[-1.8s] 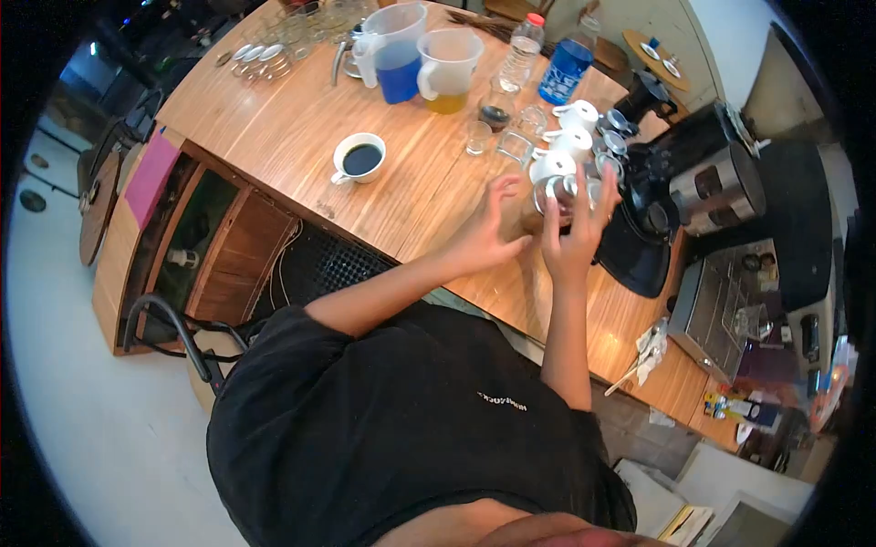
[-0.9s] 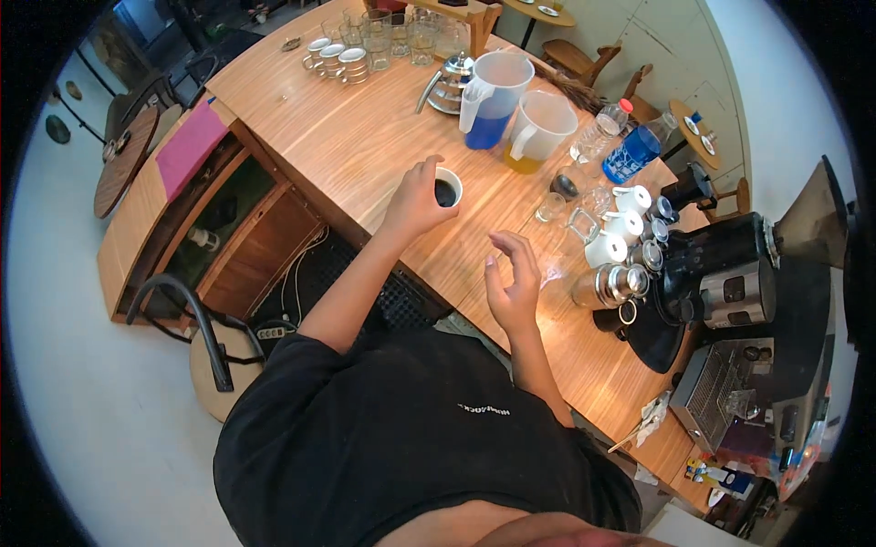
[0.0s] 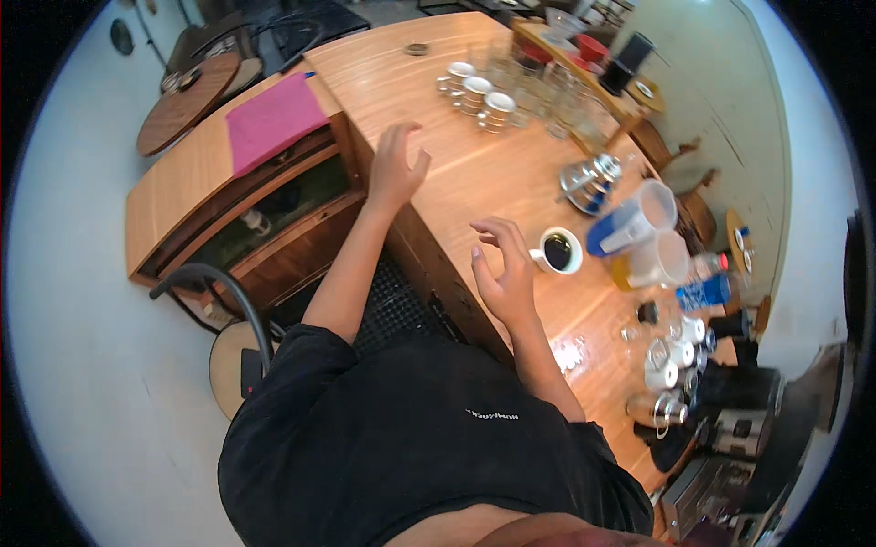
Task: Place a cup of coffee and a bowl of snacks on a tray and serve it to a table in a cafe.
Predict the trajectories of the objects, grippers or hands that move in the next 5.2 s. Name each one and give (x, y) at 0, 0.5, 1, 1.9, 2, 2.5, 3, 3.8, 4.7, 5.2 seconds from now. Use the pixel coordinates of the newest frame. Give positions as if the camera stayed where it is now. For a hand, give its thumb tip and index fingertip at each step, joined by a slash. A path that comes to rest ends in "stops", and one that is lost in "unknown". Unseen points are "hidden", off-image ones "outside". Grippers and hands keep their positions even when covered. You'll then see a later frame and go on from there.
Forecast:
pink cloth: (275, 122) (275, 122) (267, 123) (481, 396) (512, 423) (587, 401) (595, 433) (526, 323) (500, 302) (446, 215)
left hand: (427, 149)/(420, 129) (281, 153)/(275, 135) (259, 167)/(263, 153) (419, 323)/(421, 314) (469, 357)/(473, 348) (584, 355)/(595, 333) (581, 374)/(592, 362) (486, 309)/(495, 293) (471, 295)/(479, 279) (420, 192)/(421, 179)
right hand: (481, 247)/(478, 224) (315, 145)/(309, 127) (312, 129)/(309, 125) (552, 383)/(546, 373) (571, 421)/(567, 411) (568, 392)/(596, 378) (573, 435)/(605, 425) (484, 329)/(496, 295) (460, 298)/(467, 267) (407, 190)/(413, 162)

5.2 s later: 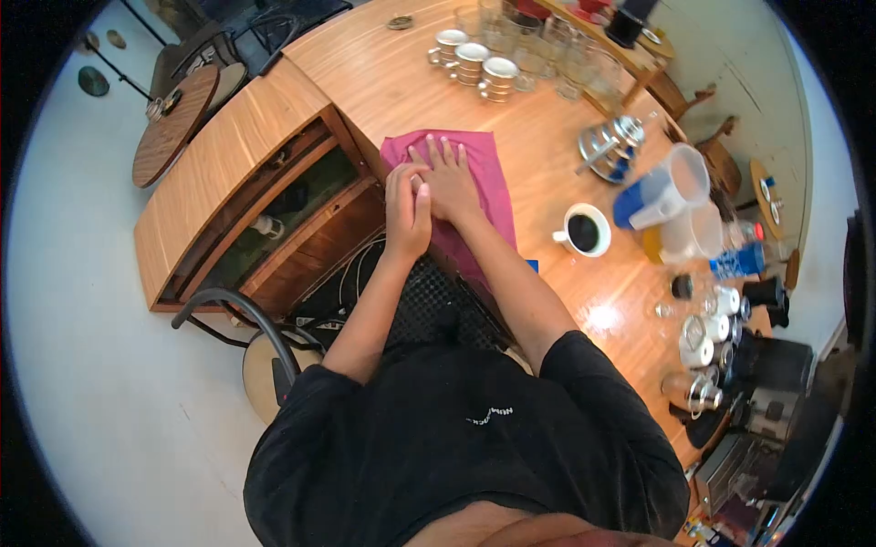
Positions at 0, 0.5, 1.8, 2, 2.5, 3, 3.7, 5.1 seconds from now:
pink cloth: (458, 198) (404, 126) (531, 293) (567, 341) (565, 358) (482, 347) (289, 250) (269, 148)
left hand: (424, 183)/(424, 168) (390, 91)/(376, 79) (500, 292)/(467, 258) (538, 319)/(494, 289) (543, 338)/(532, 327) (438, 326)/(423, 326) (233, 267)/(227, 271) unknown
right hand: (413, 177)/(414, 146) (379, 113)/(375, 84) (500, 311)/(508, 274) (545, 364)/(556, 334) (612, 332)/(627, 323) (543, 342)/(554, 343) (342, 179)/(336, 181) (253, 115)/(259, 92)

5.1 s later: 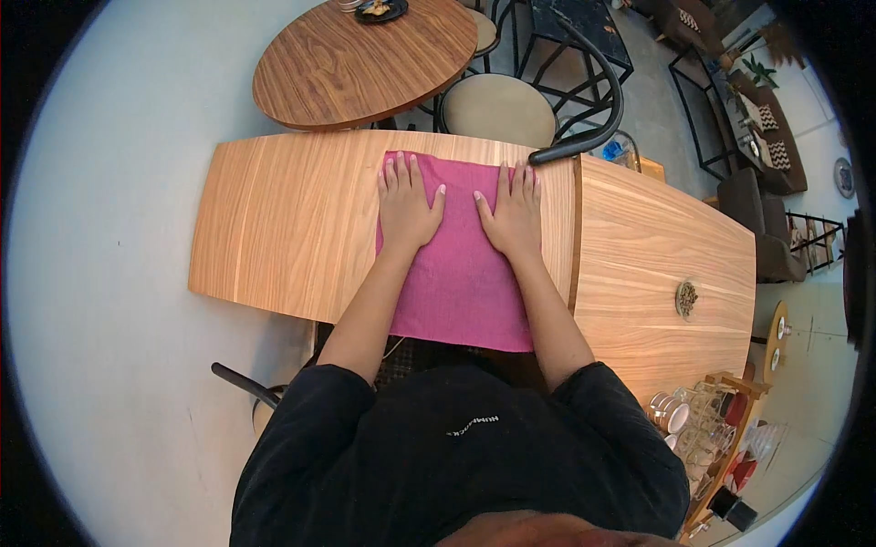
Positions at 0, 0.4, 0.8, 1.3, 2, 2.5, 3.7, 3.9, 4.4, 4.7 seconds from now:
pink cloth: (458, 253) (465, 254) (457, 243) (467, 272) stops
right hand: (479, 193)/(510, 163) (484, 230)/(505, 194) (479, 245)/(505, 212) (494, 339)/(483, 312) outside/(483, 540) outside outside outside outside outside

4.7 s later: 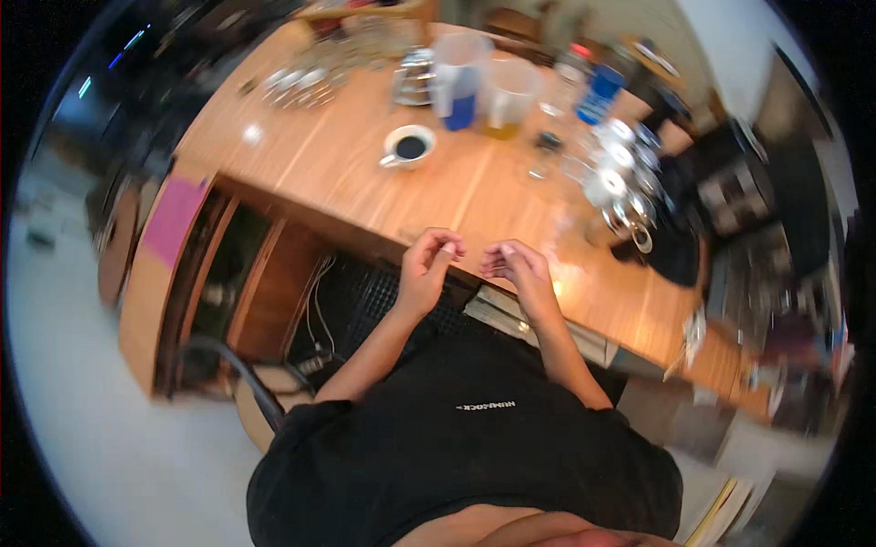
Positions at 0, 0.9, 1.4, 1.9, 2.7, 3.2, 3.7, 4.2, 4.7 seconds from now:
left hand: (450, 244)/(455, 239) (451, 428)/(450, 420) (502, 468)/(501, 462) (557, 484)/(557, 479) (644, 500)/(642, 497) (665, 507)/(664, 505) (683, 521)/(682, 520) (693, 536)/(692, 536) (702, 527)/(700, 528)
right hand: (504, 246)/(486, 253) (469, 385)/(463, 398) (528, 442)/(519, 448) (581, 455)/(572, 458) (652, 484)/(645, 489) (673, 496)/(666, 500) (681, 522)/(679, 523) (689, 535)/(688, 535) (705, 525)/(700, 527)

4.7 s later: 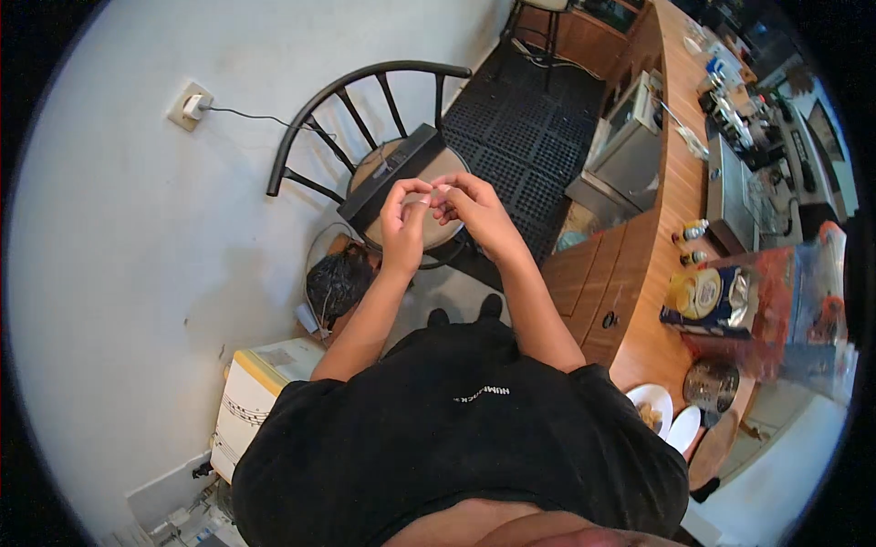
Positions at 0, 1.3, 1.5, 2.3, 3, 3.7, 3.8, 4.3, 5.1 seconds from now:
round wooden tray: (713, 449) (713, 449) (713, 449) (713, 449) (713, 449) (713, 449) (713, 449) (705, 450) (648, 529)
left hand: (426, 196)/(428, 191) (369, 410)/(368, 394) (388, 457)/(387, 445) (546, 517)/(546, 515) (624, 530)/(625, 528) (673, 486)/(671, 483) (669, 478)/(663, 475) (672, 469)/(662, 467) outside
right hand: (442, 188)/(431, 190) (373, 386)/(365, 390) (391, 440)/(385, 442) (554, 514)/(547, 515) (630, 527)/(625, 528) (693, 478)/(689, 477) (708, 459)/(705, 458) (726, 410)/(728, 404) (681, 478)/(678, 469)

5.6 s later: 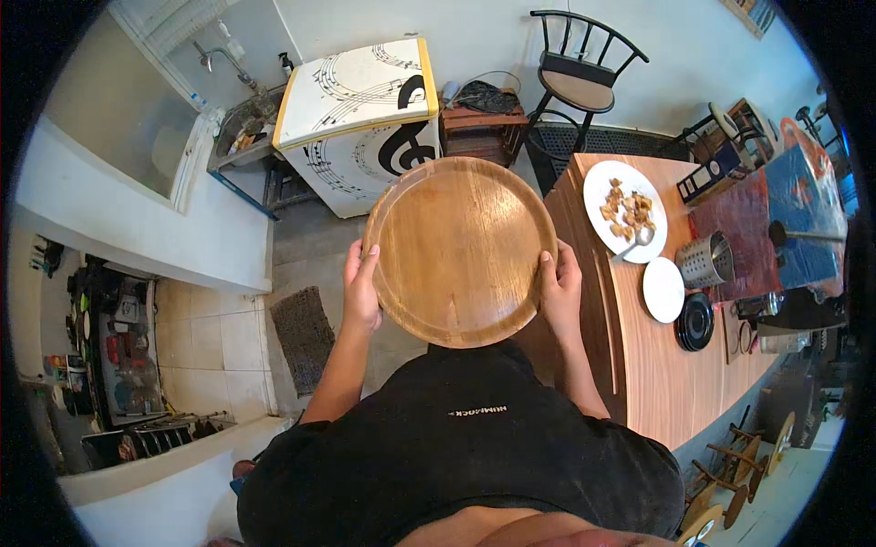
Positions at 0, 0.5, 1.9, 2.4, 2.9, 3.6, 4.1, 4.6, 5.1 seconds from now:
round wooden tray: (458, 252) (472, 138) (602, 81) (660, 103) (697, 128) (739, 139) (764, 170) (770, 194) (770, 197)
left hand: (374, 246)/(378, 236) (400, 132)/(404, 128) (580, 67)/(580, 63) (639, 86)/(640, 82) (682, 111)/(683, 108) (726, 124)/(726, 122) (755, 156)/(757, 156) (764, 184)/(763, 186) (766, 191)/(766, 196)
right hand: (547, 252)/(546, 239) (539, 162)/(543, 156) (627, 122)/(624, 129) (675, 140)/(673, 146) (705, 163)/(704, 168) (746, 168)/(743, 171) (766, 194)/(762, 195) (768, 209)/(765, 215) (775, 210)/(776, 217)

